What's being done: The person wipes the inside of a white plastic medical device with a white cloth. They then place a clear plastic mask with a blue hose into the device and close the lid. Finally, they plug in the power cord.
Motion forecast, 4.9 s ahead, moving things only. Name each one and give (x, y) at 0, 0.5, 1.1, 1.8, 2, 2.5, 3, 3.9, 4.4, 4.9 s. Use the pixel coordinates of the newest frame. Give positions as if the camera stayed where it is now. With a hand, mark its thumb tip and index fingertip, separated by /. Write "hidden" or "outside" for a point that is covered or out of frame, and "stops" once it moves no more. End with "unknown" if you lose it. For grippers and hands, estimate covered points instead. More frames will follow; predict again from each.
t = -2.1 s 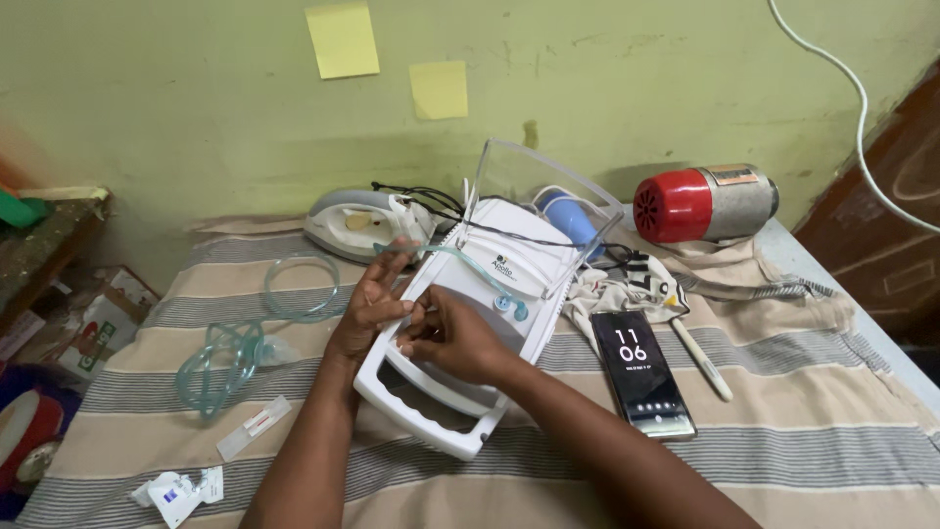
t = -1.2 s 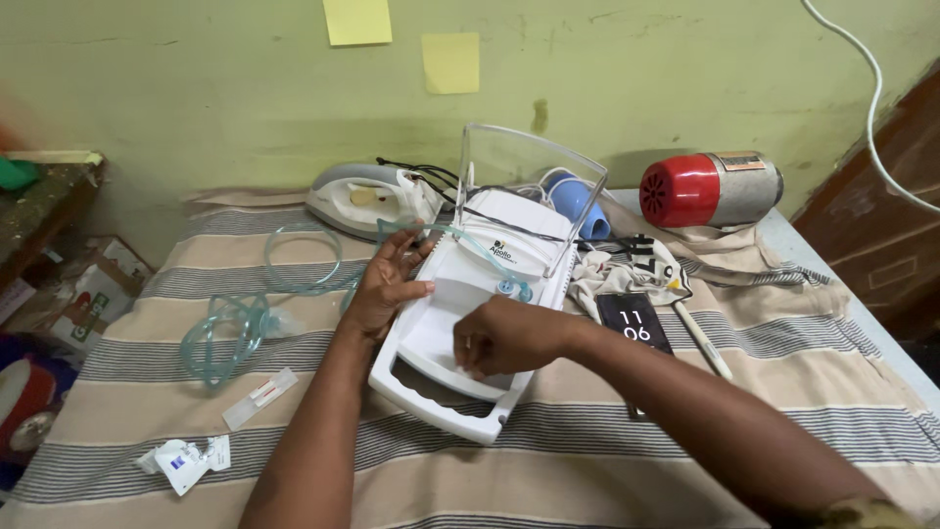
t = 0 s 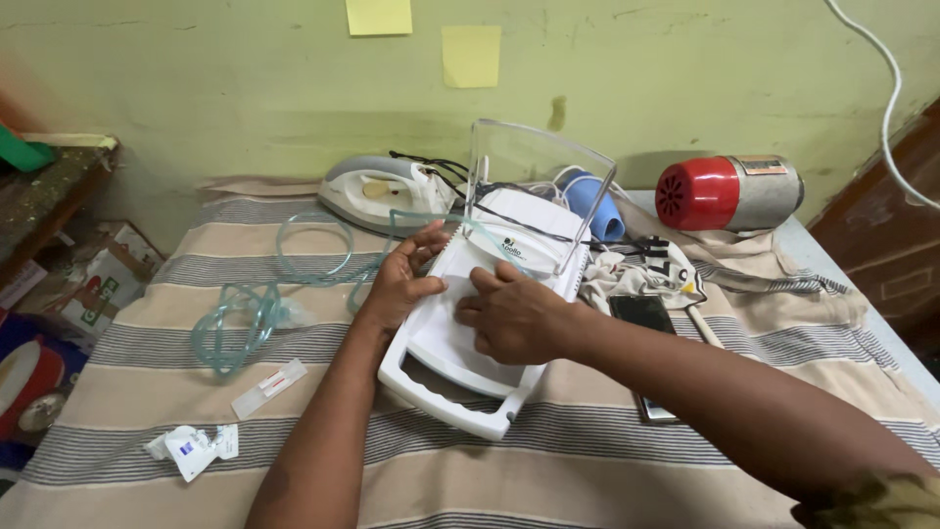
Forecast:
white nebulizer with clear lid: (488, 306) (488, 307) (489, 307) (487, 303) (488, 303) (491, 305) (492, 303) (509, 305) stops
small white wipe: (470, 317) (465, 319) (456, 307) (457, 291) (457, 291) hidden hidden (525, 360) (517, 308) (503, 331)
left hand: (441, 285)/(441, 227) (442, 286)/(443, 228) (443, 285)/(445, 226) (452, 268)/(454, 242) (447, 275)/(455, 243) (454, 277)/(462, 243) (451, 273)/(460, 242) (367, 307)/(349, 269) (336, 317)/(278, 273) (340, 305)/(287, 276)
right hand: (481, 339)/(474, 325) (474, 345)/(468, 322) (474, 351)/(460, 323) (476, 341)/(462, 315) (479, 327)/(454, 311) (546, 357)/(553, 348) (521, 389)/(533, 383) (512, 334)/(505, 340) (486, 301)/(488, 298) (478, 329)/(475, 321)

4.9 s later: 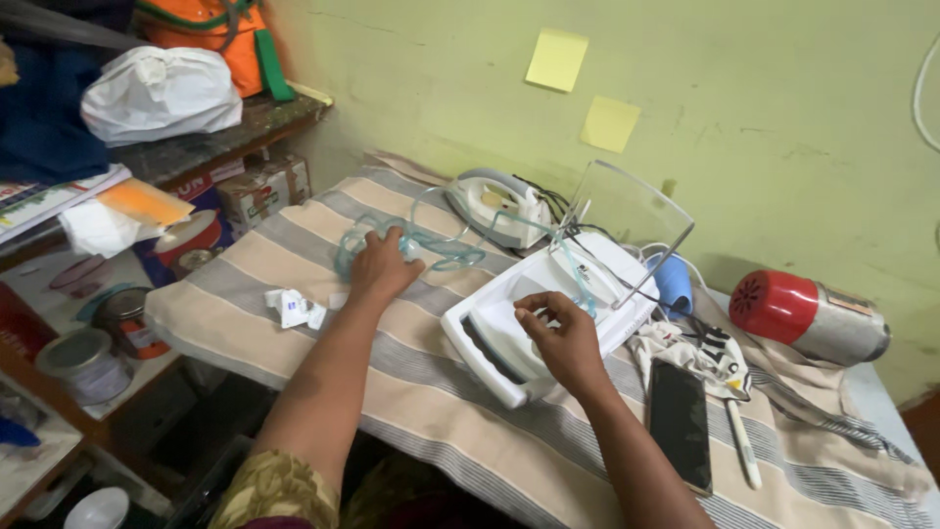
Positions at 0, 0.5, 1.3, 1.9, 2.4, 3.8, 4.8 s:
clear blue mask with tubing: (373, 247) (526, 242) (484, 193) (525, 286) (459, 175) (532, 243) (534, 256)
left hand: (423, 266)/(398, 229) (537, 302)/(538, 251) (526, 205)/(504, 164) (523, 329)/(517, 322) (402, 150)/(440, 152) (567, 275)/(559, 250) (559, 281)/(553, 233)
right hand: (519, 315)/(519, 309) (531, 311)/(594, 237) (535, 318)/(542, 304) (552, 306)/(553, 293) (550, 300)/(553, 310) (575, 293)/(584, 283) (558, 305)/(563, 306)

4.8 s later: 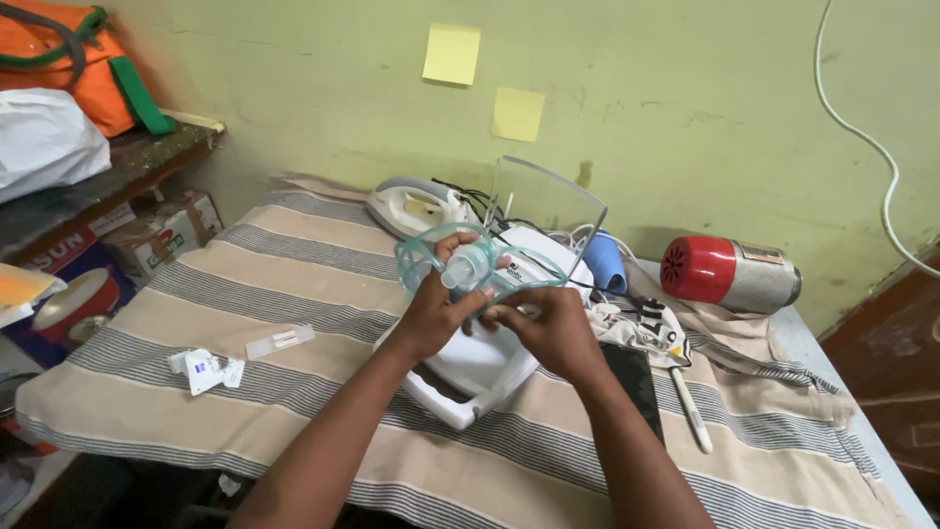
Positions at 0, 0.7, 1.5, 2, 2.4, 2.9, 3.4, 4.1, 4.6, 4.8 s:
clear blue mask with tubing: (458, 267) (465, 304) (462, 307) (464, 322) (477, 325) (484, 332) (488, 341) (486, 337) (481, 335) (484, 327)
left hand: (487, 290)/(474, 239) (483, 353)/(475, 308) (506, 380)/(491, 347) (450, 319)/(405, 256) (472, 291)/(438, 254) (473, 327)/(457, 280) (489, 351)/(503, 286) (489, 372)/(505, 300) (483, 377)/(487, 286) (507, 368)/(490, 287)
right hand: (492, 312)/(499, 310) (530, 371)/(548, 339) (489, 355)/(477, 310) (484, 380)/(483, 311) (493, 395)/(489, 309) (480, 378)/(493, 273) (499, 364)/(497, 288) (513, 346)/(521, 313) (513, 330)/(507, 312) (495, 352)/(490, 331)

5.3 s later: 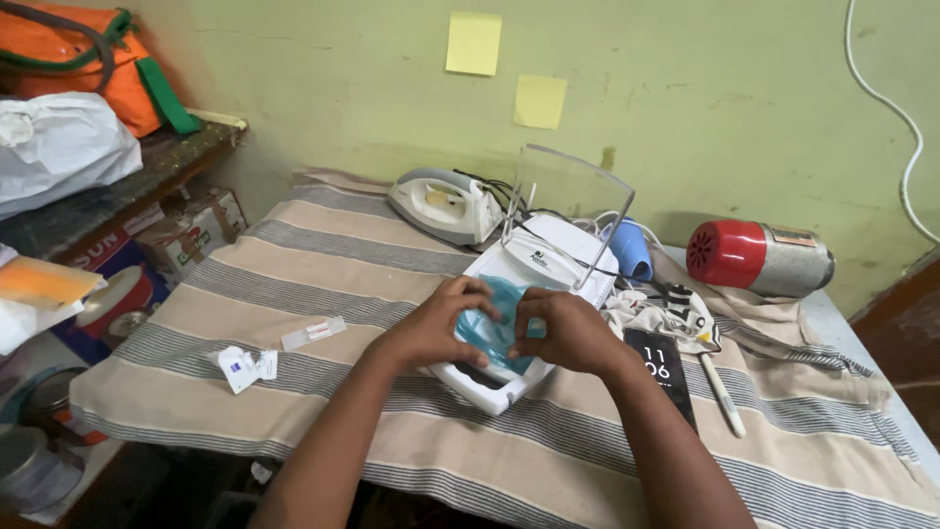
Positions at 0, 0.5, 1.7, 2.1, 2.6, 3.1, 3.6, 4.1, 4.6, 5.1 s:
white nebulizer with clear lid: (517, 312) (517, 312) (514, 309) (513, 307) (520, 309) (518, 310) (508, 310) (469, 290) (470, 285) (438, 289)
clear blue mask with tubing: (493, 320) (504, 305) (519, 312) (517, 312) (392, 281) stops
small white wipe: hidden hidden (631, 267) (618, 260) hidden hidden hidden (596, 262) (592, 274) (579, 287)
black power cord: (524, 226) (524, 226) (524, 226) (524, 226) (524, 226) (524, 226) (524, 226) (531, 222) (538, 208) (519, 216)
left hand: (480, 371)/(495, 322) (495, 335)/(502, 324) (530, 328)/(531, 264) (524, 350)/(521, 280) (400, 324)/(404, 306) (455, 328)/(425, 311) (449, 325)/(442, 327) (389, 266)/(374, 271) (395, 256)/(384, 260) (365, 247)/(366, 250)
right hand: (514, 357)/(522, 338) (513, 366)/(524, 345) (604, 265)/(605, 251) (611, 235)/(597, 227) (529, 339)/(531, 305) (525, 349)/(528, 319) (607, 258)/(642, 235) (593, 261)/(607, 266) (589, 267)/(602, 278) (553, 283)/(565, 273)

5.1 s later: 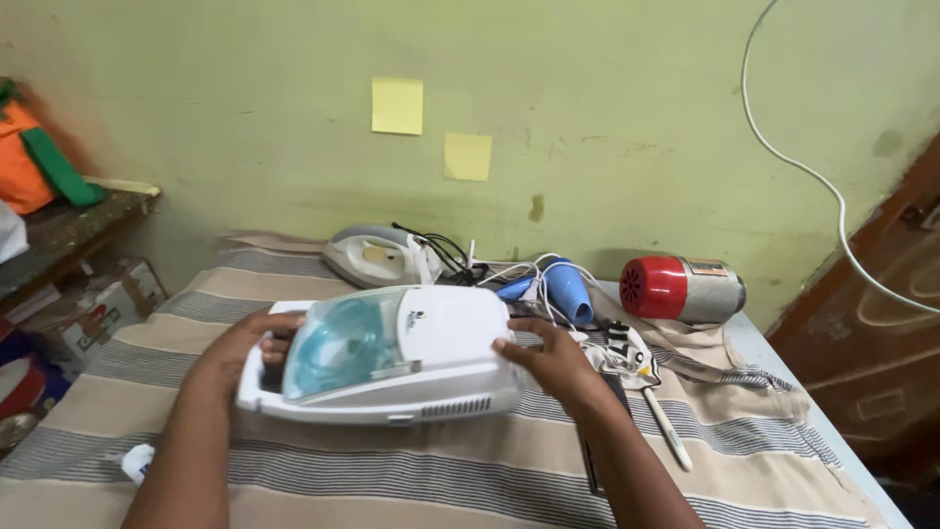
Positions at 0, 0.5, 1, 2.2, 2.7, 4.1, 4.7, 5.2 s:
white nebulizer with clear lid: (385, 356) (372, 384) (387, 381) (388, 388) (388, 388) (367, 389) stops
small white wipe: (526, 341) (511, 385) (531, 365) (512, 321) (528, 324) (395, 343) (393, 366) (424, 382)
left hand: (303, 318)/(305, 320) (302, 330)/(310, 311) (307, 308)/(304, 285) (493, 319)/(497, 306) (438, 279)/(450, 283) (376, 325)/(378, 306) (391, 330)/(389, 314) (392, 330)/(388, 312)
right hand: (501, 341)/(511, 326) (484, 390)/(498, 396) (525, 331)/(508, 341) (534, 315)/(546, 291) (558, 316)/(560, 299) (402, 378)/(389, 349) (403, 432)/(381, 391) (438, 429)/(414, 388)

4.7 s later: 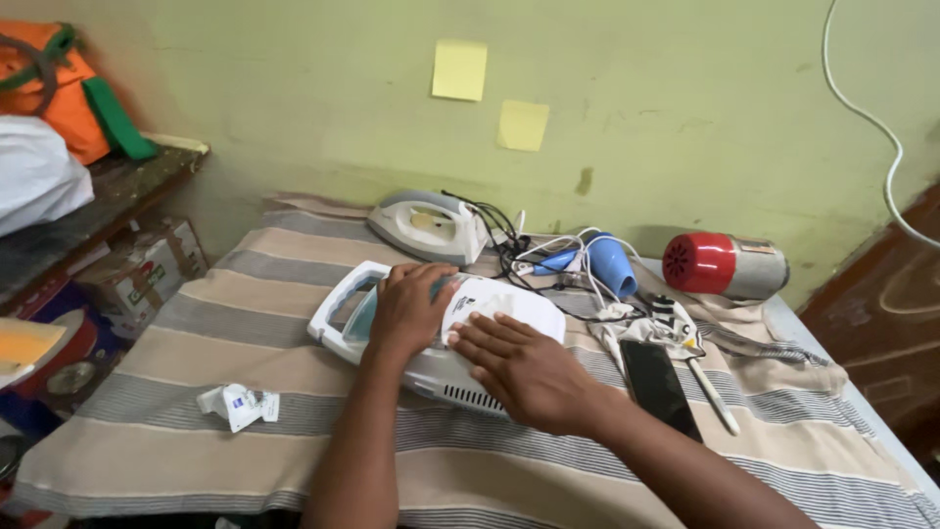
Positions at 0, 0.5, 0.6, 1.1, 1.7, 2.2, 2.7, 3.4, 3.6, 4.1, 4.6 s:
white nebulizer with clear lid: (441, 338) (441, 339) (442, 339) (446, 338) (445, 341) (448, 341) (456, 335) (472, 335) (474, 341) stops
small white wipe: (470, 317) (500, 333) (484, 319) (523, 337) (498, 340) (561, 355) (489, 311) (483, 276) (482, 285) (550, 306) (565, 362)
left hand: (456, 287)/(451, 272) (456, 287)/(449, 271) (456, 287)/(448, 270) (455, 285)/(445, 270) (452, 283)/(442, 269) (453, 282)/(442, 269) (438, 260)/(442, 262) (447, 262)/(443, 266) (443, 264)/(440, 272) (443, 269)/(438, 280) (508, 296)/(495, 285)
right hand: (481, 377)/(457, 340) (514, 376)/(489, 339) (491, 364)/(468, 331) (541, 389)/(510, 351) (513, 405)/(485, 354) (576, 429)/(553, 375) (482, 390)/(452, 353) (476, 305)/(476, 270) (483, 293)/(478, 275) (565, 317)/(548, 298) (527, 424)/(558, 368)

